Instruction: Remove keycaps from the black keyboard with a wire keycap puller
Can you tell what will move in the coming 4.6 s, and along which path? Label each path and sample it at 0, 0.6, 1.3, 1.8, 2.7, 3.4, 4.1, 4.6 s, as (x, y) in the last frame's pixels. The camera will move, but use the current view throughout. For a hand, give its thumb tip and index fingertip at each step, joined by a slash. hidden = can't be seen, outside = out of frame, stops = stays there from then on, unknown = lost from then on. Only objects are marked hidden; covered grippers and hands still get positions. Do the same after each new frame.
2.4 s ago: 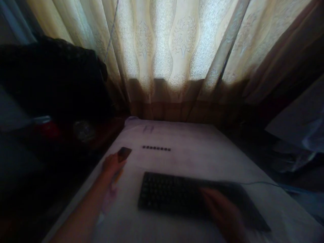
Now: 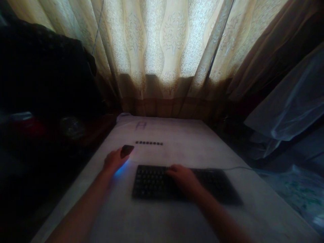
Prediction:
smartphone with dark reddish back: (125, 153) (123, 151) (120, 157) stops
wire keycap puller: hidden hidden (177, 158) (182, 158) (180, 161) (181, 162) (185, 159) (173, 162)
left hand: (129, 155)/(123, 150) (128, 155)/(120, 151) (138, 159)/(141, 160) (141, 162)/(143, 163) (142, 163)/(144, 164) (143, 163)/(144, 165) (148, 164)/(147, 163) (161, 171)/(162, 170)
right hand: (172, 174)/(167, 173) (168, 171)/(169, 174) (178, 163)/(174, 162) (177, 163)/(175, 161) (176, 164)/(175, 167) (176, 165)/(176, 167) (177, 161)/(177, 165) (165, 163)/(164, 168)

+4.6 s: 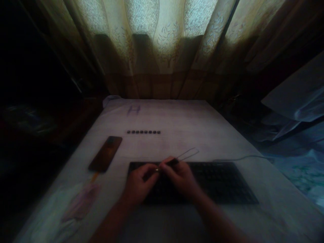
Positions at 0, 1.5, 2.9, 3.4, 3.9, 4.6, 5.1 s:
wire keycap puller: (174, 161) (167, 175) stops
small black keycap: (157, 169) outside outside outside outside outside outside
left hand: (158, 173)/(159, 171) (128, 171)/(130, 168) (121, 192)/(125, 185) (122, 193)/(126, 185) (147, 222)/(150, 209) (166, 239)/(168, 225) (166, 236)/(168, 222)
right hand: (162, 166)/(162, 170) (181, 187)/(171, 184) (177, 217)/(177, 225) outside (172, 233)/(168, 232) (174, 236)/(170, 233) (174, 236)/(165, 230)

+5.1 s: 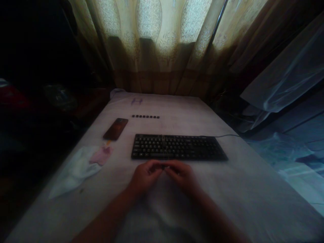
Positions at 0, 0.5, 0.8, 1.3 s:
small black keycap: (164, 167) (162, 164) (161, 152) (169, 120)
left hand: (162, 170)/(163, 165) (161, 167)/(163, 164) (160, 154)/(159, 155) (140, 122)/(141, 124)
right hand: (167, 169)/(161, 165) (165, 167)/(161, 164) (163, 157)/(158, 153) (170, 124)/(167, 123)

